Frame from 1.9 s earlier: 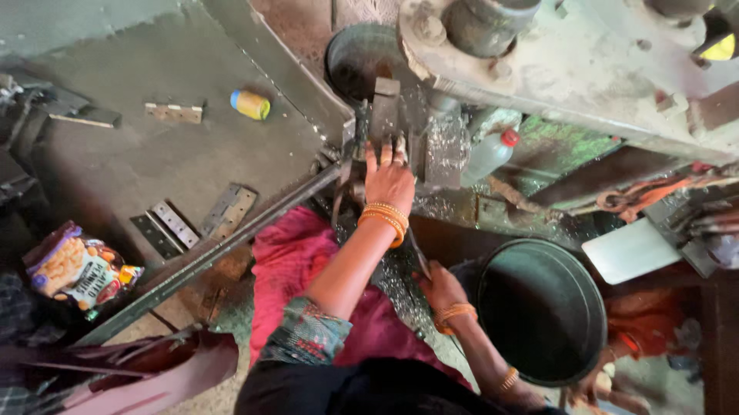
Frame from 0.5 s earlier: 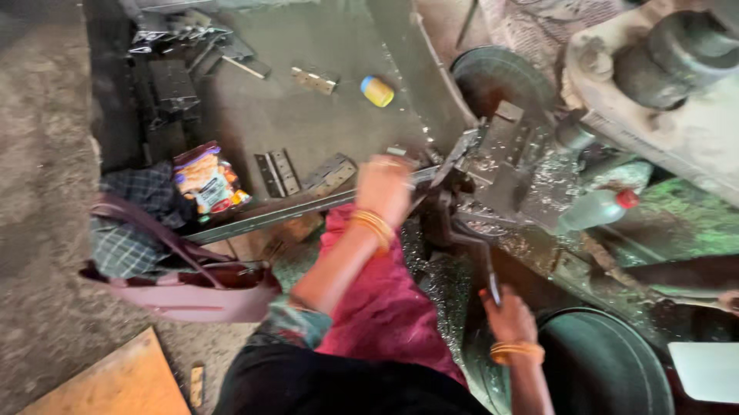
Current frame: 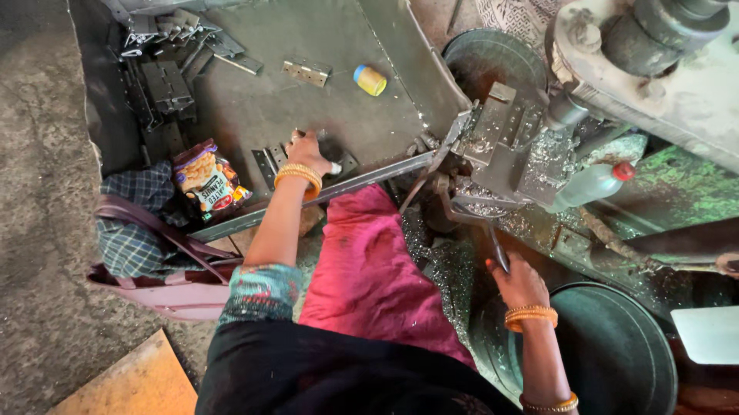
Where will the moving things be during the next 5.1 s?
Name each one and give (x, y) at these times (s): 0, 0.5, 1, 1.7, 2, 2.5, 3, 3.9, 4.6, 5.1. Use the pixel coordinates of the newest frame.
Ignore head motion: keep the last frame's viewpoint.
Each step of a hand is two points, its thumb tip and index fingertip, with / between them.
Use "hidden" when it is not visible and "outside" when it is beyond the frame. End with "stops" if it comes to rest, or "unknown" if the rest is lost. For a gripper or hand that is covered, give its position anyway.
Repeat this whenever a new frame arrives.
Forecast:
metal machine lever: (499, 250) (499, 250) (501, 245) (490, 263) (499, 251) (489, 258) (498, 251) (496, 245) (489, 260) (493, 257)
grey steel hinge: (337, 165) (428, 134) (502, 161) (517, 130) (524, 120) (522, 124) (530, 109) (504, 166) (512, 152) (520, 136)
left hand: (333, 168)/(311, 131) (416, 159)/(433, 140) (491, 190)/(489, 184) (505, 170)/(504, 162) (505, 166)/(504, 159) (513, 154)/(512, 145) (518, 137)/(519, 128) (495, 191)/(492, 180) (501, 179)/(498, 164) (512, 165)/(511, 150)
right hand: (488, 264)/(502, 266) (491, 263)/(508, 264) (488, 258)/(513, 257) (491, 267)/(506, 269) (492, 272)/(500, 273) (494, 271)/(505, 271) (496, 277)/(508, 271) (486, 264)/(509, 259) (486, 275)/(502, 276) (494, 269)/(508, 275)

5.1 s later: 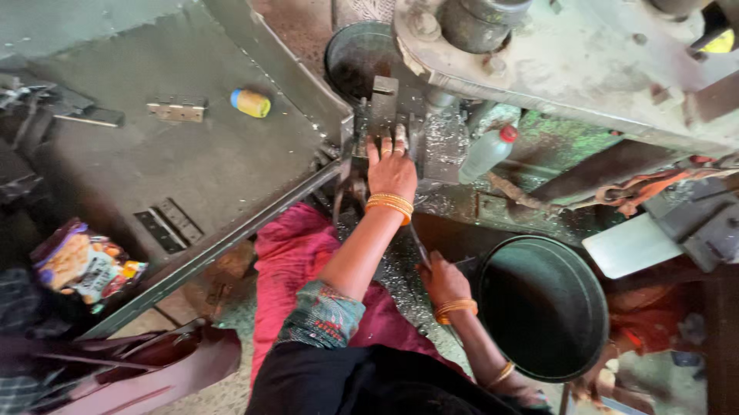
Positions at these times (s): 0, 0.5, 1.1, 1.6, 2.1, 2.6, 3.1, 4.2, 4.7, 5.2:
metal machine lever: (420, 249) (424, 249) (425, 252) (437, 258) (416, 245) (417, 241) (421, 243) (425, 248) (417, 235) (424, 248)
tarnished steel hinge: (177, 110) (177, 110) (177, 110) (169, 132) (224, 200) (374, 166) (396, 140) (407, 121) (399, 156) (405, 154)
left hand: (409, 160)/(406, 146) (408, 151)/(404, 145) (360, 180)/(354, 169) (202, 139)/(161, 115) (214, 187)/(201, 174) (381, 183)/(384, 173) (406, 167)/(395, 152) (402, 157)/(401, 148) (394, 177)/(392, 158) (417, 175)/(410, 170)
right hand: (424, 260)/(439, 262) (424, 266)/(434, 260) (430, 264)/(450, 240) (449, 249)/(459, 228) (425, 254)/(441, 238) (421, 258)/(437, 241) (413, 266)/(429, 260) (418, 268)/(433, 266) (427, 247)/(446, 225) (425, 258)/(439, 245)

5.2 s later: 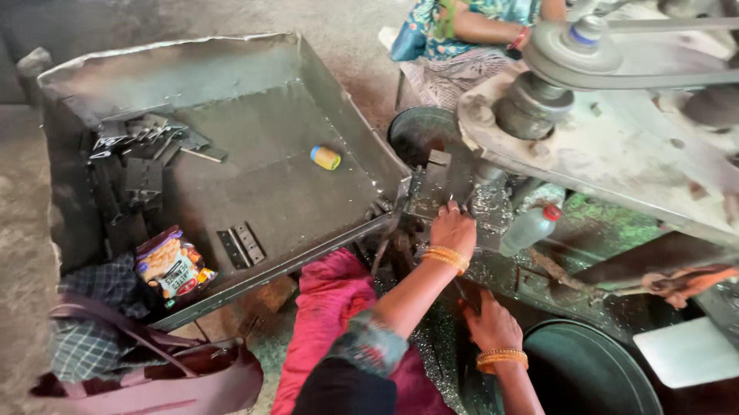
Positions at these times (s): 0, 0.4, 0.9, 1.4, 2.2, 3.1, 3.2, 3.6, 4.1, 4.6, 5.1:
metal machine lever: (466, 294) (468, 301) (466, 297) (455, 307) (459, 308) (455, 289) (459, 292) (467, 294) (464, 298) (465, 297) (466, 304)
tarnished steel hinge: (458, 202) (452, 209) (457, 200) (454, 191) (455, 175) hidden hidden hidden hidden hidden hidden
shiny steel hinge: (241, 246) (241, 246) (241, 246) (241, 246) (241, 246) (287, 224) (317, 212) (448, 211) (460, 184) (460, 189) (461, 190)
left hand: (466, 225)/(460, 221) (459, 234)/(453, 223) (454, 224)/(449, 218) (454, 214)/(453, 207) (461, 197)/(460, 182) (287, 225)/(276, 219) (313, 213)/(308, 204) (459, 233)/(448, 214) (457, 207)/(453, 201) (456, 215)/(455, 208) (457, 214)/(455, 211)
right hand: (466, 303)/(481, 294) (459, 314)/(476, 306) (458, 319)/(472, 320) (459, 317)/(473, 320) (462, 322)/(475, 322) (463, 302)/(481, 288) (462, 304)/(482, 291) (460, 306)/(477, 290) (464, 316)/(477, 310) (465, 318)/(477, 315) (460, 318)/(474, 318)

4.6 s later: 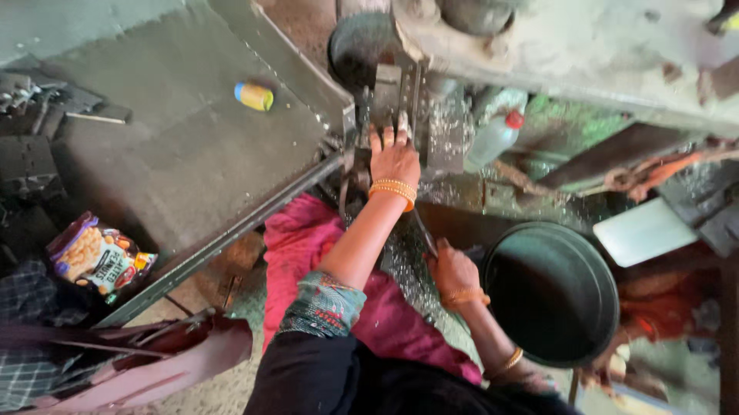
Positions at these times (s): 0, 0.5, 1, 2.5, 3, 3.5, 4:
shiny steel hinge: (408, 122) (409, 124) (405, 112) (406, 143) (402, 133) (397, 134) (404, 127)
left hand: (408, 153)/(406, 145) (408, 152)/(405, 149) (404, 138)/(402, 133) (407, 160)/(403, 147) (407, 160)/(397, 148) (399, 162)/(391, 152) (400, 150)/(399, 137)
right hand: (430, 258)/(442, 252) (425, 259)/(439, 255) (428, 262)/(439, 257) (420, 249)/(440, 235) (425, 254)/(438, 247) (419, 254)/(431, 252) (421, 256)/(434, 253)

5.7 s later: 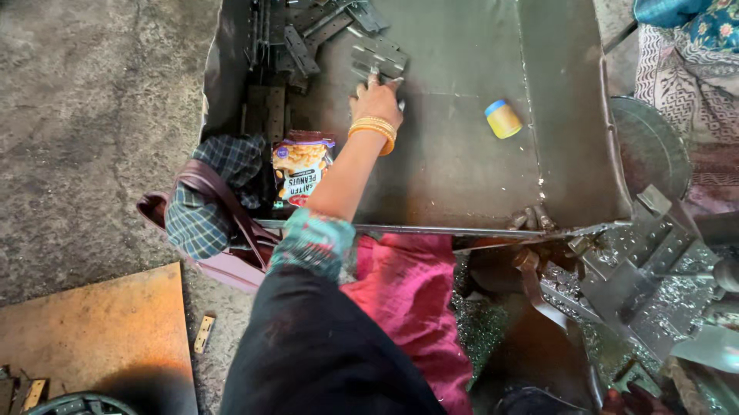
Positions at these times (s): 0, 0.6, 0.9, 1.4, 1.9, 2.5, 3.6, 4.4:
salted peanuts packet: (303, 171) (303, 171) (303, 171) (303, 171) (379, 170) (301, 160) (287, 141) (287, 141)
metal machine lever: (593, 380) (593, 380) (593, 380) (593, 380) (593, 380) (594, 375) (571, 372) (582, 376)
light grey steel hinge: hidden hidden hidden hidden hidden hidden (389, 185) (405, 168)
bunch of grey steel hinges: (379, 60) (422, 114) (422, 114) (422, 114) (422, 114) (422, 114) (443, 142) (488, 160)
left hand: (378, 100)/(378, 80) (367, 118)/(339, 77) (325, 109)/(299, 106) (382, 140)/(376, 114) (359, 173)/(357, 154) (277, 121)/(264, 109) (428, 117)/(420, 98) (406, 112)/(411, 105)

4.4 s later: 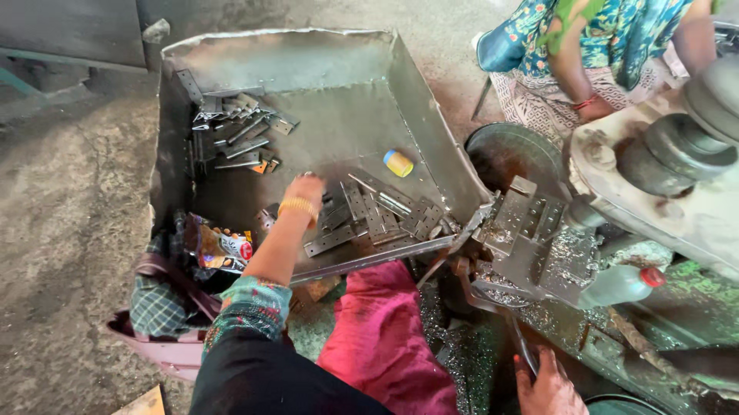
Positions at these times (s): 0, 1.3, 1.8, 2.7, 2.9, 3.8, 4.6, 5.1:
metal machine lever: (523, 346) (527, 326) (524, 345) (530, 331) (530, 336) (534, 326) (521, 340) (530, 332)
dark steel hinge: hidden (525, 241) (535, 234) (550, 206) (555, 202) (528, 248) (538, 224) (543, 216)
left hand: (316, 193)/(318, 187) (523, 273)/(518, 261) (529, 255)/(528, 248) (541, 223)/(543, 215) (547, 218)/(545, 211) (519, 266)/(515, 261) (535, 246)/(531, 237) (531, 241)/(531, 234)
right hand: (519, 365)/(543, 346) (532, 352)/(539, 344) (518, 360)/(533, 358) (522, 357)/(535, 356) (522, 354)/(534, 354) (522, 346)/(545, 334) (519, 356)/(531, 357) (519, 356)/(533, 358)

